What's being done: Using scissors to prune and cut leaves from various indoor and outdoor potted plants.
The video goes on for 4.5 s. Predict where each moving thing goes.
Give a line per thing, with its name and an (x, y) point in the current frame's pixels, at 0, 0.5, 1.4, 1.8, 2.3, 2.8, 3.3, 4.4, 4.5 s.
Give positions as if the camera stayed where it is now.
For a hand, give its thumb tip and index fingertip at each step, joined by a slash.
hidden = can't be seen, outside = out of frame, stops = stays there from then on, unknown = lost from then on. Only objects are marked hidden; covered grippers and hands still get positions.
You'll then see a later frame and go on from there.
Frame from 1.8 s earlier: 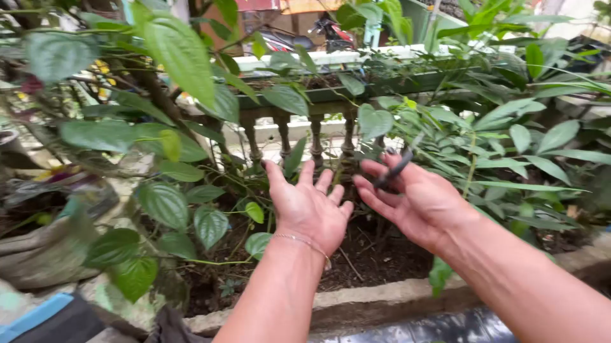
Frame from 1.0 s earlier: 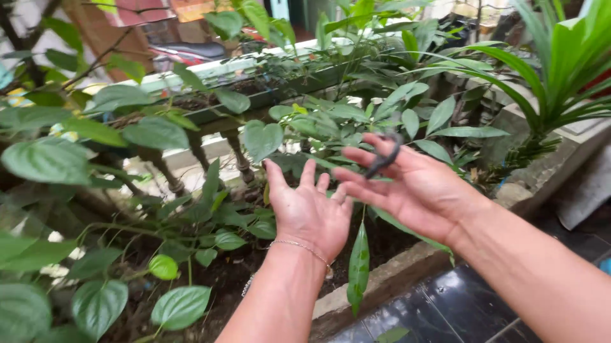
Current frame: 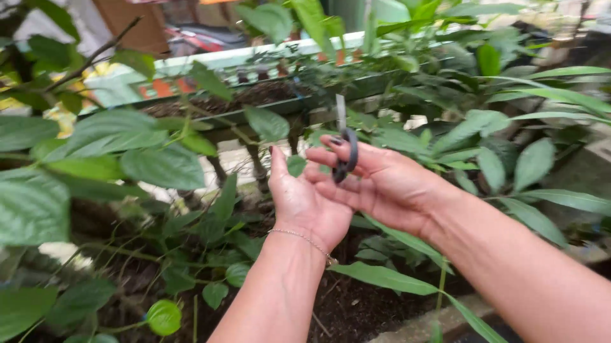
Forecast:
black-handled scissors: (346, 148) (292, 160) (266, 142) (273, 150) (302, 158) (395, 142) (454, 176) (559, 123) (594, 146)
left hand: (273, 145)/(330, 148) (132, 144)/(141, 157) (226, 180)/(219, 181) (216, 210)/(211, 230) (257, 213)/(252, 212) (363, 158)/(353, 170) (369, 184)/(391, 145) (387, 92)/(470, 83) (423, 104)/(475, 104)
right hand: (342, 143)/(324, 146) (288, 156)/(281, 158) (263, 140)/(254, 144) (269, 148)/(261, 150) (300, 154)/(290, 167) (394, 142)/(379, 149) (451, 175)/(435, 181) (561, 102)/(534, 108) (592, 130)/(576, 134)

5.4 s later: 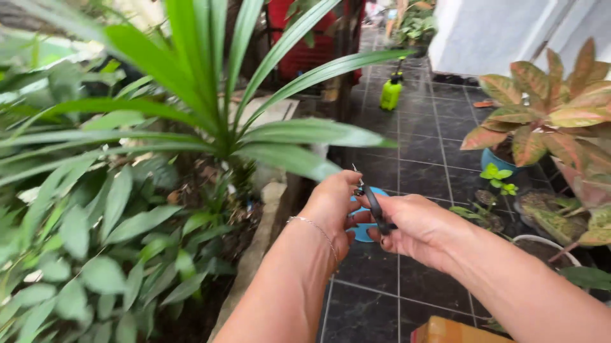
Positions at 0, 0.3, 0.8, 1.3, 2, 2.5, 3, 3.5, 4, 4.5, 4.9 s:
black-handled scissors: (371, 202) (427, 173) (399, 84) (361, 42) (357, 25) (349, 26) (350, 23) (317, 30) (308, 30) (282, 2) outside
left hand: (359, 172)/(364, 186) (440, 140)/(442, 164) (405, 57)/(406, 76) (337, 22)/(336, 30) (297, 16)/(290, 20) (310, 7)/(298, 19) (304, 6)/(295, 14) outside outside outside outside
right hand: (362, 192)/(355, 208) (423, 157)/(419, 171) (397, 75)/(391, 81) (358, 38)/(354, 46) (354, 23)/(353, 33) (347, 23)/(345, 33) (347, 21)/(346, 30) (317, 27)/(315, 38) (306, 27)/(306, 39) outside/(276, 9) outside

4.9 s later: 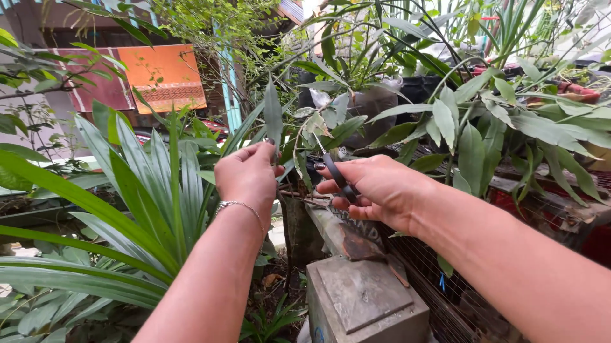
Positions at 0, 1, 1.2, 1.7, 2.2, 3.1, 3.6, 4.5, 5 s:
black-handled scissors: (334, 171) (338, 141) (341, 144) (351, 155) (333, 159) (382, 105) (367, 95) (396, 77) (384, 87)
left hand: (271, 144)/(275, 147) (308, 141)/(309, 137) (297, 154)/(299, 150) (288, 184)/(291, 167) (292, 135)/(305, 139) (338, 130)/(338, 162) (328, 109)/(328, 121) (395, 101)/(369, 82) (374, 118)/(345, 102)
right hand: (328, 167)/(323, 178) (324, 132)/(326, 145) (334, 139)/(335, 153) (337, 145)/(338, 160) (314, 157)/(318, 165) (385, 105)/(381, 96) (373, 94)/(359, 104) (391, 80)/(385, 95) (381, 89)/(378, 102)

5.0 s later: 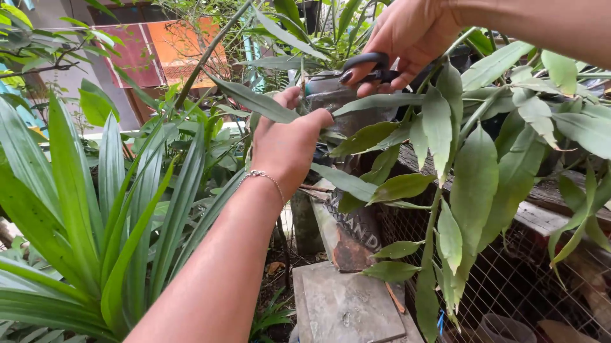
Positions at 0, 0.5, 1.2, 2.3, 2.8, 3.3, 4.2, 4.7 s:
black-handled scissors: (361, 67) (352, 67) (355, 80) (354, 79) hidden hidden (357, 70) (367, 63)
left hand: (326, 116)/(297, 90) (315, 100)/(316, 91) (321, 103)/(318, 118) (318, 109)/(322, 100) (323, 127)/(316, 108) (326, 129)/(317, 105) (329, 155)/(330, 132) (338, 165)/(344, 154)
right hand: (356, 70)/(355, 88) (347, 67)/(345, 87) (350, 81)/(348, 101) (349, 79)/(350, 101) unknown

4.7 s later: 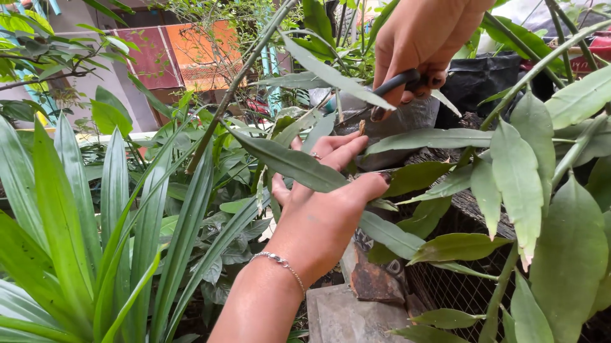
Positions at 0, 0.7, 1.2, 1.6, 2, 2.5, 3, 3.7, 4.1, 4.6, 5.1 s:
black-handled scissors: (404, 75) (426, 62) (470, 112) outside outside hidden hidden outside outside outside hidden
small dried stem piece: (361, 128) (395, 151) hidden hidden hidden hidden hidden outside hidden hidden hidden
left hand: (372, 202)/(379, 188) (407, 211)/(393, 166) (494, 304)/(441, 220) outside/(577, 333) unknown

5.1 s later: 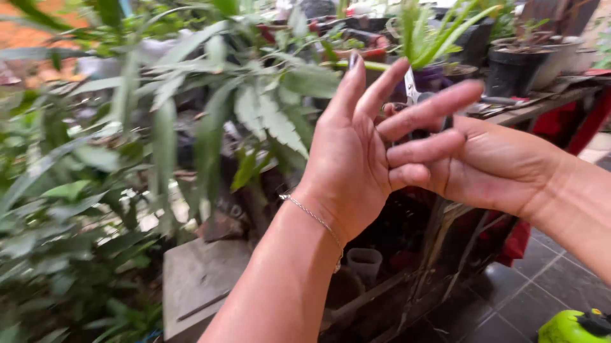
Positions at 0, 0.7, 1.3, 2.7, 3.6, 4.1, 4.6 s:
black-handled scissors: (420, 103) (169, 185) (66, 197) outside outside outside hidden
left hand: (348, 60)/(401, 60) outside/(22, 75) outside unknown
right hand: (410, 125)/(398, 127) (137, 194)/(126, 189) (25, 224)/(2, 208) outside outside outside unknown

